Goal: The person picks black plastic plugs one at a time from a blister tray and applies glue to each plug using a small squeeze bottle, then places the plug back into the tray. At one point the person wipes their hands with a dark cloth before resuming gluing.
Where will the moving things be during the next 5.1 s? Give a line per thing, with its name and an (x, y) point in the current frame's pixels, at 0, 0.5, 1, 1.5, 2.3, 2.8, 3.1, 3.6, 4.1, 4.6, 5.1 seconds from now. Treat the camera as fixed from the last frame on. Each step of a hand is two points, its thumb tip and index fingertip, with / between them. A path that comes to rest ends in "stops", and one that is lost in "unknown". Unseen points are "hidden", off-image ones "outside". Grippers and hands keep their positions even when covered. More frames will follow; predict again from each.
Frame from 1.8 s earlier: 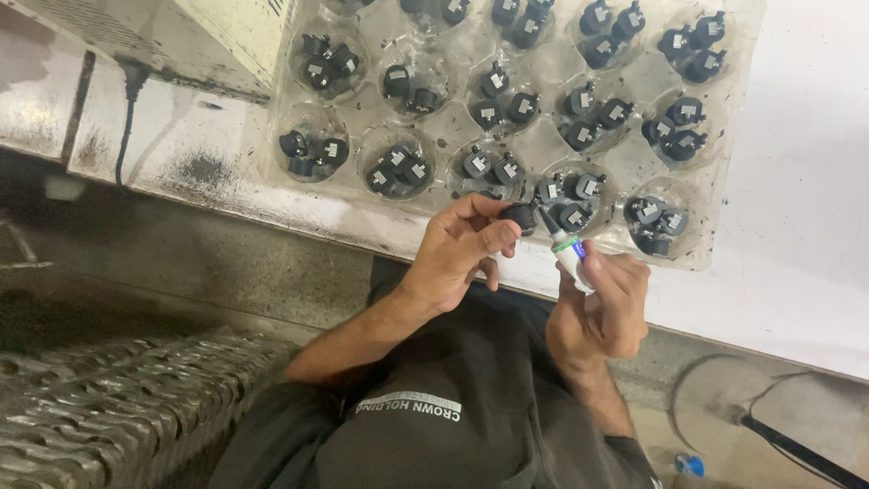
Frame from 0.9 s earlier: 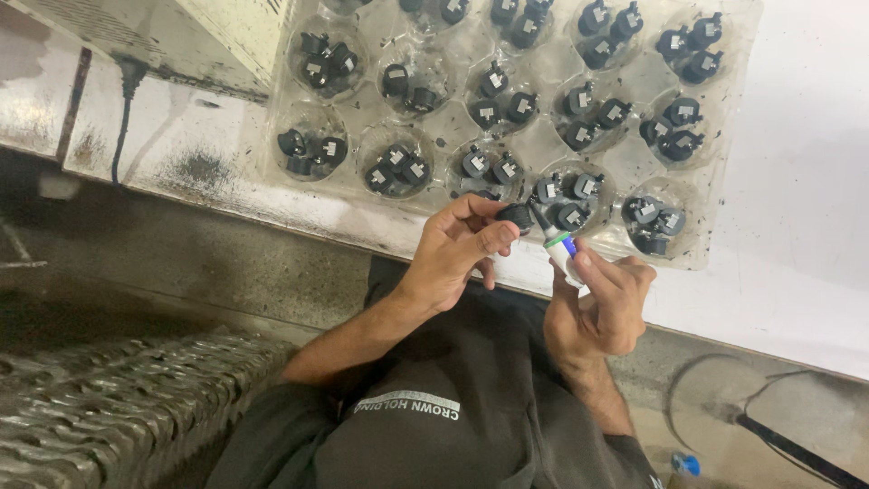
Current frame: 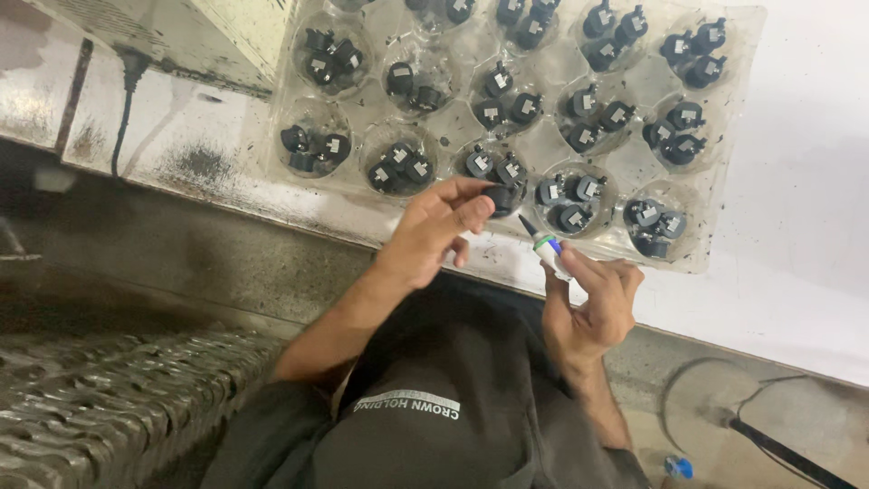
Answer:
small white glue squeeze bottle: (549, 250) (569, 258) (583, 257) (605, 259) (572, 254) (551, 258) (549, 256) (548, 259) (547, 261) (556, 257) (553, 254)
black plastic plug: (497, 201) (428, 80) (439, 73) stops
black plastic plug: (399, 77) (399, 74) (398, 70) (398, 67) (484, 183) (504, 202) (505, 203) (503, 204) (506, 212) (509, 220) (507, 221)
left hand: (481, 207)/(492, 193) (442, 81)/(433, 62) (438, 70)/(431, 67) (412, 78)/(403, 41) (471, 207)/(476, 163) (498, 229)/(499, 183) (499, 232)/(500, 185) (498, 232)/(499, 186) (495, 230)/(499, 194) (499, 231)/(492, 213) (500, 235)/(493, 216)
right hand: (550, 265)/(567, 254) (566, 270)/(587, 258) (582, 269)/(600, 257) (599, 270)/(623, 258) (569, 264)/(594, 257) (549, 269)/(571, 267) (548, 269)/(570, 263) (544, 271)/(569, 271) (547, 273)/(566, 273) (555, 269)/(575, 267) (553, 268)/(571, 265)

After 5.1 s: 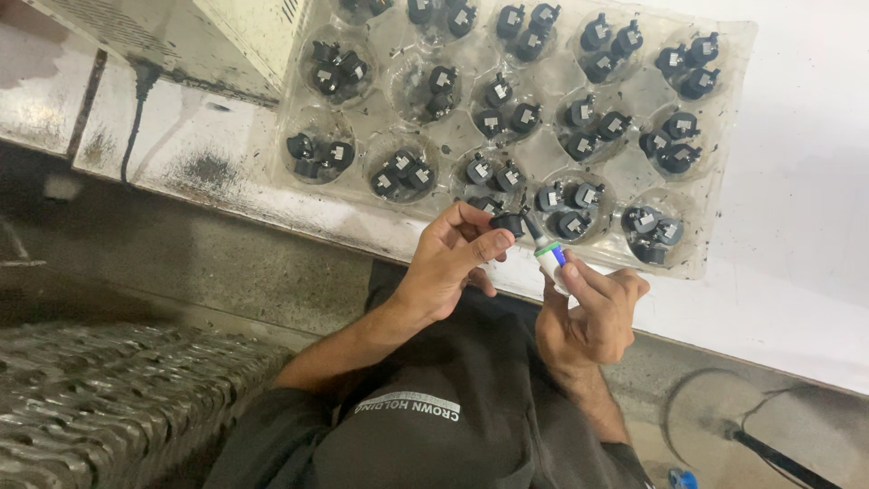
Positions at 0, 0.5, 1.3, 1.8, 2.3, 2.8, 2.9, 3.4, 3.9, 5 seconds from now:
small white glue squeeze bottle: (551, 258) (550, 258) (546, 259) (564, 259) (615, 270) (618, 265) (621, 269) (620, 268) (599, 264) (582, 248)
black plastic plug: (506, 225) (506, 226) (500, 226) (444, 144) (409, 77) stops
black plastic plug: (439, 105) (439, 105) (439, 105) (439, 105) (439, 105) (439, 105) (439, 105) (431, 110) (572, 307) (522, 229)
left hand: (500, 239)/(493, 221) (499, 240)/(493, 221) (487, 231)/(485, 223) (453, 164)/(432, 122) (417, 92)/(402, 75) (443, 105)/(433, 102) (449, 113)/(438, 107) (435, 116)/(427, 86) (552, 314)/(569, 288) (510, 242)/(519, 207)
right hand: (552, 272)/(569, 269) (550, 269)/(568, 269) (546, 273)/(563, 272) (562, 269)/(580, 263) (612, 284)/(636, 281) (617, 280)/(639, 278) (620, 283)/(643, 282) (618, 285)/(639, 281) (596, 274)/(621, 277) (578, 261)/(597, 261)

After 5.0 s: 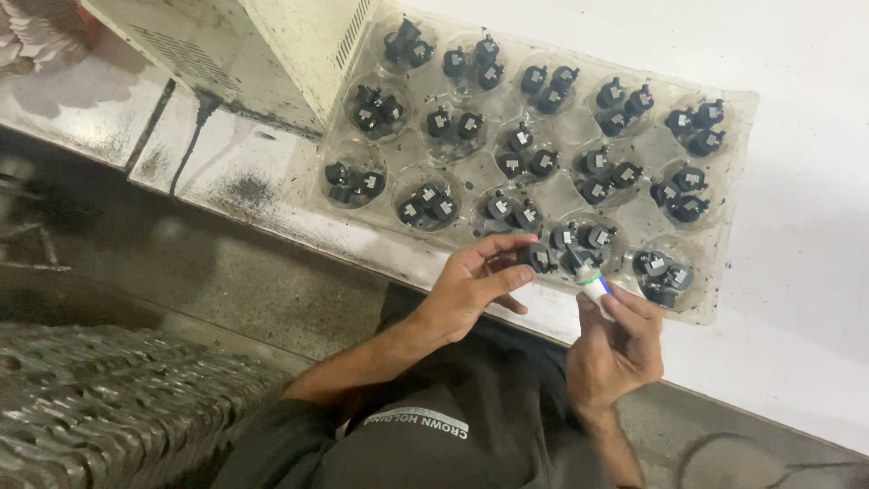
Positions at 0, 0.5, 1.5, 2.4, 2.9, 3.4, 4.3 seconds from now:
small white glue squeeze bottle: (592, 284) (554, 287) (543, 288) (552, 294) (568, 296) (555, 289) (550, 290)
black plastic plug: (535, 257) (518, 237) (512, 239) (516, 258) stops
left hand: (523, 273)/(533, 241) (506, 257)/(515, 222) (502, 261)/(506, 226) (504, 264)/(508, 252) stops
right hand: (587, 297)/(606, 297) (550, 305)/(570, 304) (539, 301)/(559, 303) (547, 308)/(565, 310) (558, 307)/(580, 311) (553, 302)/(566, 302) (543, 303)/(562, 304)

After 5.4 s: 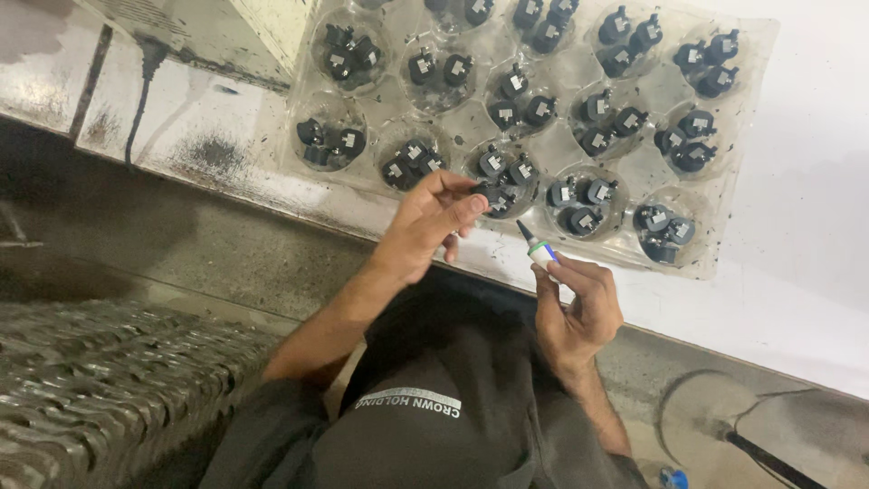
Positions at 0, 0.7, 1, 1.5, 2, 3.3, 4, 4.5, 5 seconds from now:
small white glue squeeze bottle: (542, 254) (564, 254) (561, 253) (565, 246) (582, 249) (597, 243) (584, 253) (570, 257) (549, 250)
black plastic plug: (483, 196) (438, 99) stops
black plastic plug: (429, 163) (429, 163) (429, 163) (429, 163) (429, 163) (559, 274) (552, 292) (507, 193) (509, 193)
left hand: (476, 202)/(472, 192) (436, 113)/(435, 89) (432, 128)/(432, 106) (286, 450)/(312, 412) (423, 234)/(430, 221) (554, 285)/(550, 255) (536, 306)/(552, 274) (487, 216)/(498, 175) (493, 217)/(500, 177)
right hand: (539, 268)/(557, 263) (564, 271)/(582, 264) (559, 268)/(576, 262) (565, 264)/(581, 255) (576, 264)/(591, 261) (590, 256)/(617, 246) (580, 270)/(604, 256) (567, 267)/(593, 261) (551, 259)/(570, 252)

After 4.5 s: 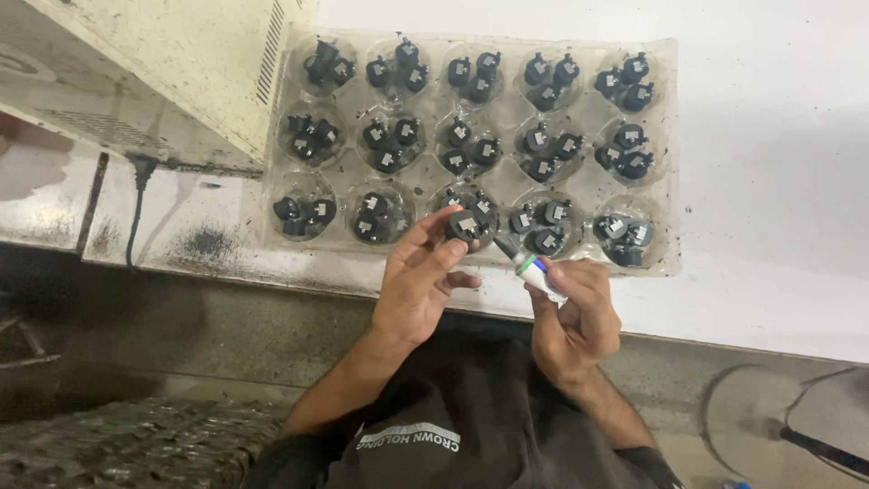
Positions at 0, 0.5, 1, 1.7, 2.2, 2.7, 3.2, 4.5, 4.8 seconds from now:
small white glue squeeze bottle: (535, 273) (515, 270) (515, 271) (513, 275) (520, 271) (518, 269) (514, 271) (561, 270) (575, 266)
black plastic plug: (466, 225) (468, 225) (469, 228) (470, 238) (470, 245) (471, 246) (469, 248) (398, 220) (398, 220)
black plastic plug: (373, 204) (373, 204) (373, 204) (373, 204) (373, 204) (373, 204) (373, 204) (381, 203) (350, 202)
left hand: (455, 249)/(458, 211) (460, 250)/(460, 212) (462, 251)/(461, 213) (459, 252)/(467, 226) (458, 249)/(460, 247) (464, 254)/(461, 246) (460, 255)/(460, 248) (380, 211)/(381, 194) (364, 203)/(354, 197)
right hand: (537, 283)/(554, 272) (522, 278)/(531, 268) (519, 280)/(529, 271) (519, 283)/(528, 277) (525, 280)/(536, 274) (522, 279)/(532, 272) (522, 282)/(529, 275) (565, 285)/(580, 273) (577, 279)/(596, 268)

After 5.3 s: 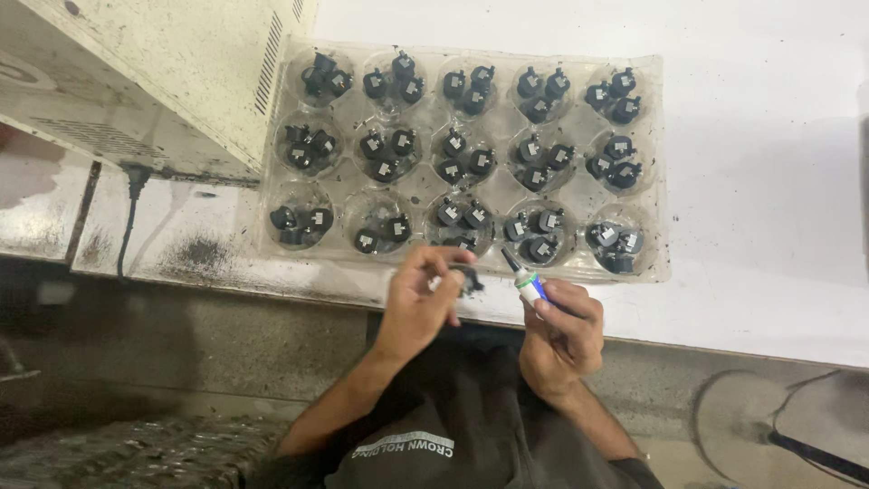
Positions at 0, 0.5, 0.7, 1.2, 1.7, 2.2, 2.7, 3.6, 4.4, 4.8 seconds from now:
small white glue squeeze bottle: (530, 287) (558, 276) (537, 276) (513, 283) (509, 283) (510, 287) (525, 287) (515, 281) (511, 284) (512, 288)
black plastic plug: (466, 280) (528, 298) (482, 244) (471, 239) (469, 240) (469, 240) (473, 255) stops
left hand: (458, 277)/(444, 273) (511, 309)/(518, 279) (467, 263)/(475, 230) (460, 258)/(463, 223) (459, 259)/(461, 226) (458, 260)/(462, 228) (461, 259)/(463, 254) (463, 264)/(463, 255) (461, 263)/(466, 259) (457, 262)/(463, 270)
right hand: (528, 302)/(539, 305) (547, 288)/(564, 292) (530, 291)/(551, 293) (514, 297)/(525, 296) (509, 294)/(521, 296) (510, 300)/(522, 300) (522, 297)/(536, 301) (515, 292)/(527, 294) (510, 295)/(523, 295) (510, 300)/(524, 302)

